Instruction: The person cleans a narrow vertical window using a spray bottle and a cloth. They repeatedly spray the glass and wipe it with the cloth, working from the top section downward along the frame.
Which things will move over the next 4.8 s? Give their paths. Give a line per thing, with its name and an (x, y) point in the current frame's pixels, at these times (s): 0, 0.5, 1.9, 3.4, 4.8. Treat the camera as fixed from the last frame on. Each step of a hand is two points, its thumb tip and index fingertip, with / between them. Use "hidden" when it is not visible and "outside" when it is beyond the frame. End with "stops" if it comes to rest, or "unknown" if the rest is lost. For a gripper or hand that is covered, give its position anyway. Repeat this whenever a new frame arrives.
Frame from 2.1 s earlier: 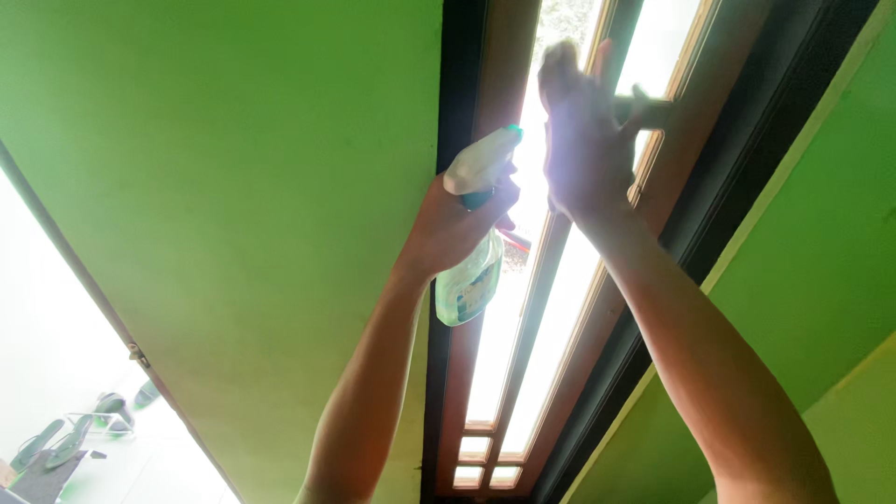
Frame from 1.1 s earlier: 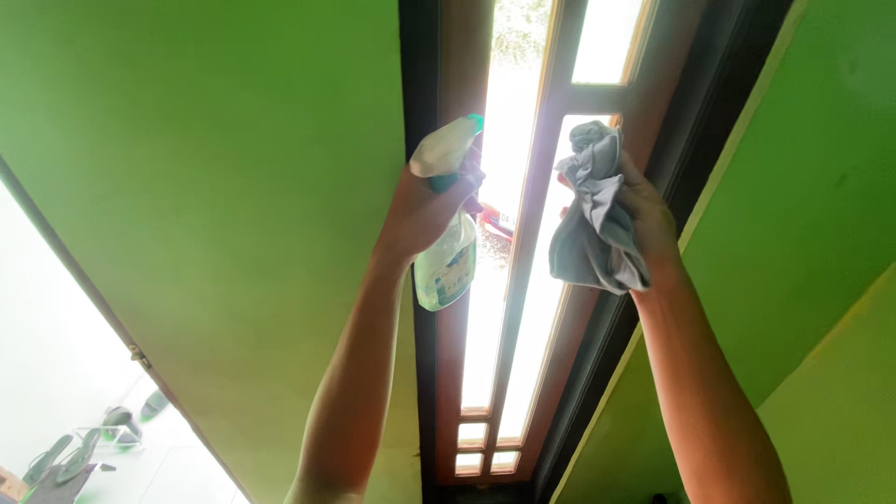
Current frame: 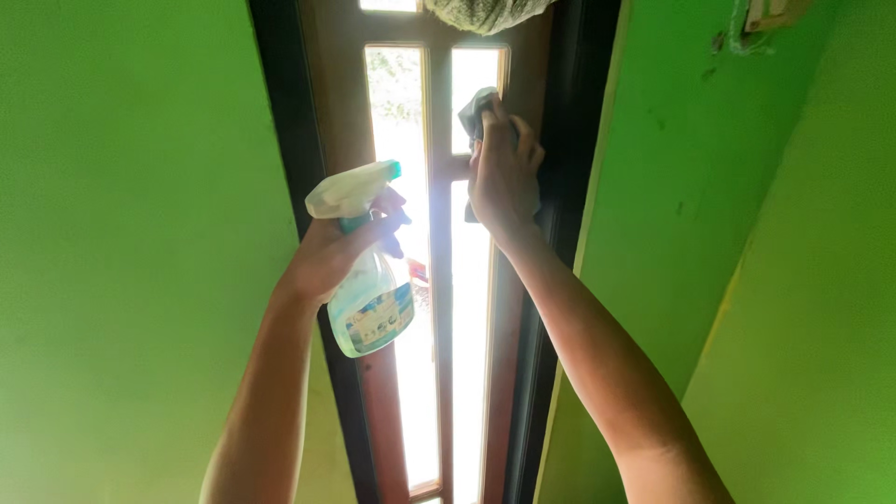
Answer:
gray cleaning cloth: (482, 133) (464, 117) (459, 133) (459, 174) (464, 160)
left hand: (395, 223)/(397, 207) (401, 225)/(398, 206) (404, 237)/(404, 218) (403, 243)/(403, 223) (402, 245)/(400, 227)
right hand: (478, 151)/(485, 112) (458, 131)/(467, 85) (447, 154)/(455, 99) (452, 196)/(457, 145) (464, 182)/(453, 132)

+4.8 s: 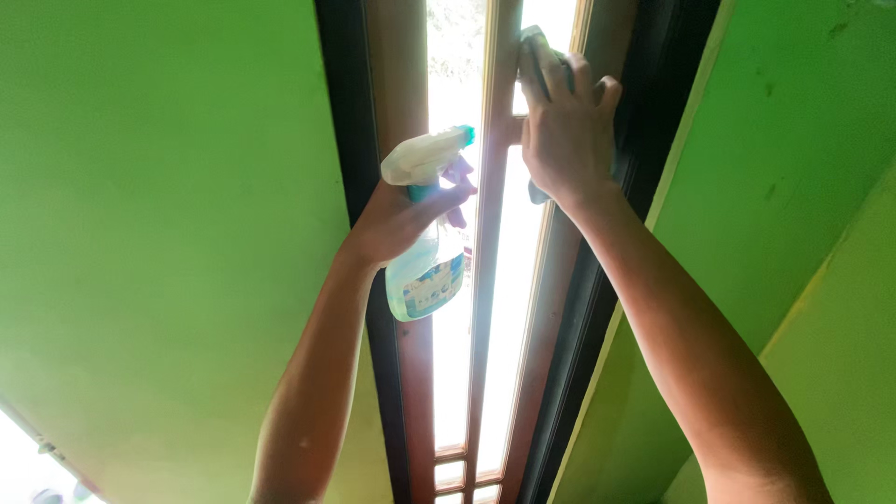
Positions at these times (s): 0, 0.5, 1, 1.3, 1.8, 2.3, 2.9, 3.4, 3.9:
clear spray bottle with teal nozzle: (424, 231) (423, 232) (420, 245) (423, 245) (424, 247) (441, 310) (443, 423) (444, 442) (428, 454)
gray cleaning cloth: (539, 90) (565, 88) (574, 162) (597, 151) (566, 228) (568, 265) (503, 340) (503, 367) (501, 390)
left hand: (470, 192)/(467, 171) (467, 197)/(466, 174) (465, 204)/(464, 188) (467, 206)/(467, 192) (465, 208)/(467, 194) (476, 285)/(474, 273) (480, 395)/(484, 381) (470, 413)/(468, 394) (453, 416)/(454, 409)
right hand: (537, 116)/(530, 53) (549, 128)/(563, 57) (594, 151)/(617, 102) (620, 151)/(622, 128) (573, 206)/(552, 208) (571, 253)/(558, 252) (535, 335)/(505, 335) (509, 385)/(507, 384) (516, 376)/(512, 369)

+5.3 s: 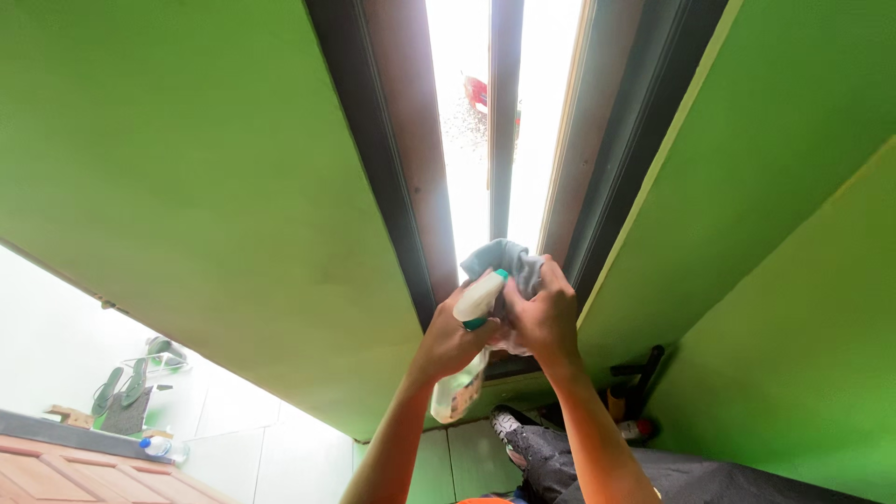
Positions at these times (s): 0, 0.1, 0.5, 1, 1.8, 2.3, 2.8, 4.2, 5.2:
clear spray bottle with teal nozzle: (466, 350) (469, 354) (462, 361) (454, 352) (460, 250) (484, 80) outside (471, 3) outside
gray cleaning cloth: (510, 274) (494, 271) (484, 276) (494, 291) (641, 52) outside outside outside outside
left hand: (498, 327)/(495, 274) (499, 330)/(498, 273) (499, 348)/(493, 269) (475, 338)/(482, 270) (491, 209)/(486, 156) outside outside outside outside
right hand: (510, 280)/(521, 275) (500, 288)/(509, 278) (496, 312)/(489, 287) (505, 290)/(498, 265) (682, 33)/(707, 22) outside outside outside outside

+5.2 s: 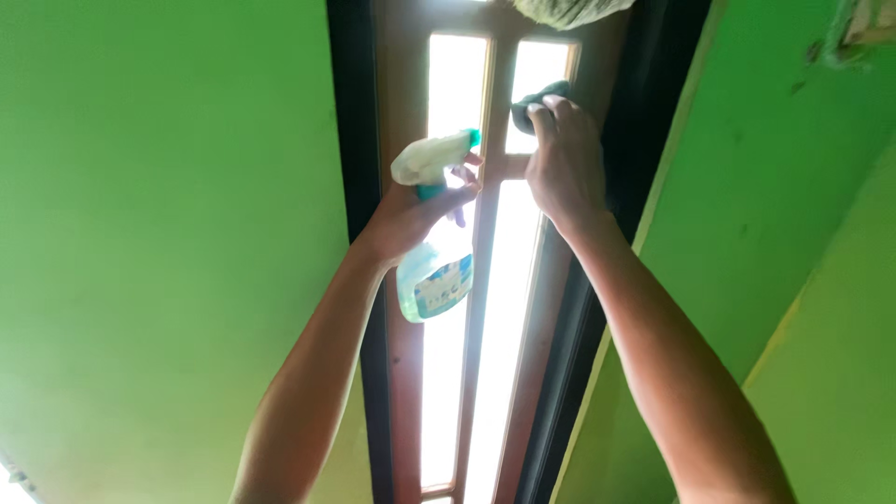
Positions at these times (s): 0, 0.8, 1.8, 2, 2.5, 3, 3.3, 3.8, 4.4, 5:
gray cleaning cloth: (539, 112) (539, 69) (545, 95) (533, 147) (536, 161) (533, 146) (534, 150) (529, 153) (534, 133) (529, 109)
left hand: (476, 190)/(479, 160) (470, 186)/(474, 155) (476, 199)/(480, 172) (476, 204)/(481, 177) (472, 205)/(476, 175) (471, 208)/(476, 180) (469, 212)/(476, 181) stops
right hand: (543, 131)/(535, 104) (515, 122)/(530, 70) (526, 146)/(534, 99) (527, 177)/(532, 137) (528, 163)/(530, 129) (538, 150)/(534, 123) (528, 159)/(528, 127) (522, 170)/(523, 139) (537, 142)/(536, 118) (534, 130)/(534, 100)

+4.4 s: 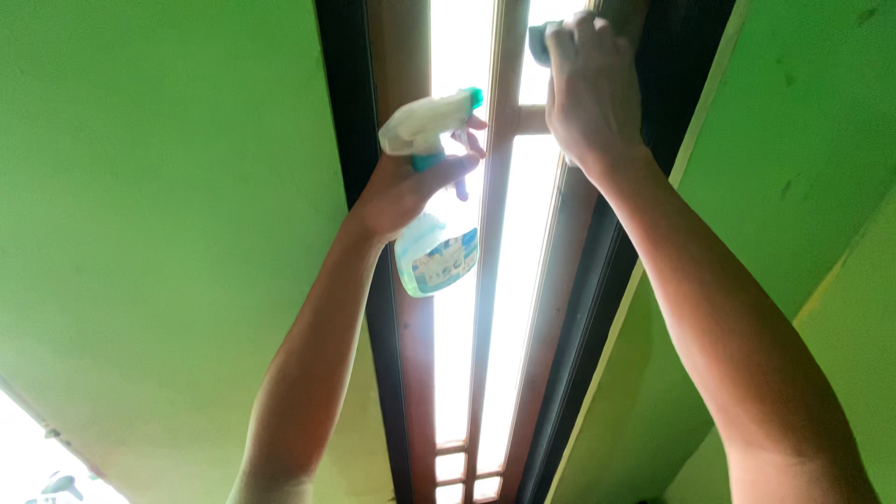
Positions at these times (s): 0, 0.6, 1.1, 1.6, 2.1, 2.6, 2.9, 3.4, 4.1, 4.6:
clear spray bottle with teal nozzle: (434, 200) (432, 196) (433, 201) (431, 211) (429, 213) (432, 215) (428, 224) (428, 234) (518, 338) outside
gray cleaning cloth: (552, 53) (546, 22) (541, 48) (533, 44) (541, 44) (577, 134) (541, 80) (556, 185) (712, 423) outside
left hand: (475, 160)/(481, 125) (469, 160)/(474, 121) (471, 164)/(478, 129) (466, 170)/(472, 137) (469, 175)/(475, 141) (471, 173)/(478, 150) (467, 183)/(473, 161) (467, 197)/(470, 166) (565, 321)/(577, 293) outside
right hand: (555, 65)/(555, 33) (552, 48)/(552, 9) (550, 72)/(547, 24) (538, 73)/(539, 27) (544, 84)/(545, 38) (592, 98)/(566, 72) (563, 91)/(550, 60) (560, 161)/(544, 148) (734, 412)/(716, 373) outside

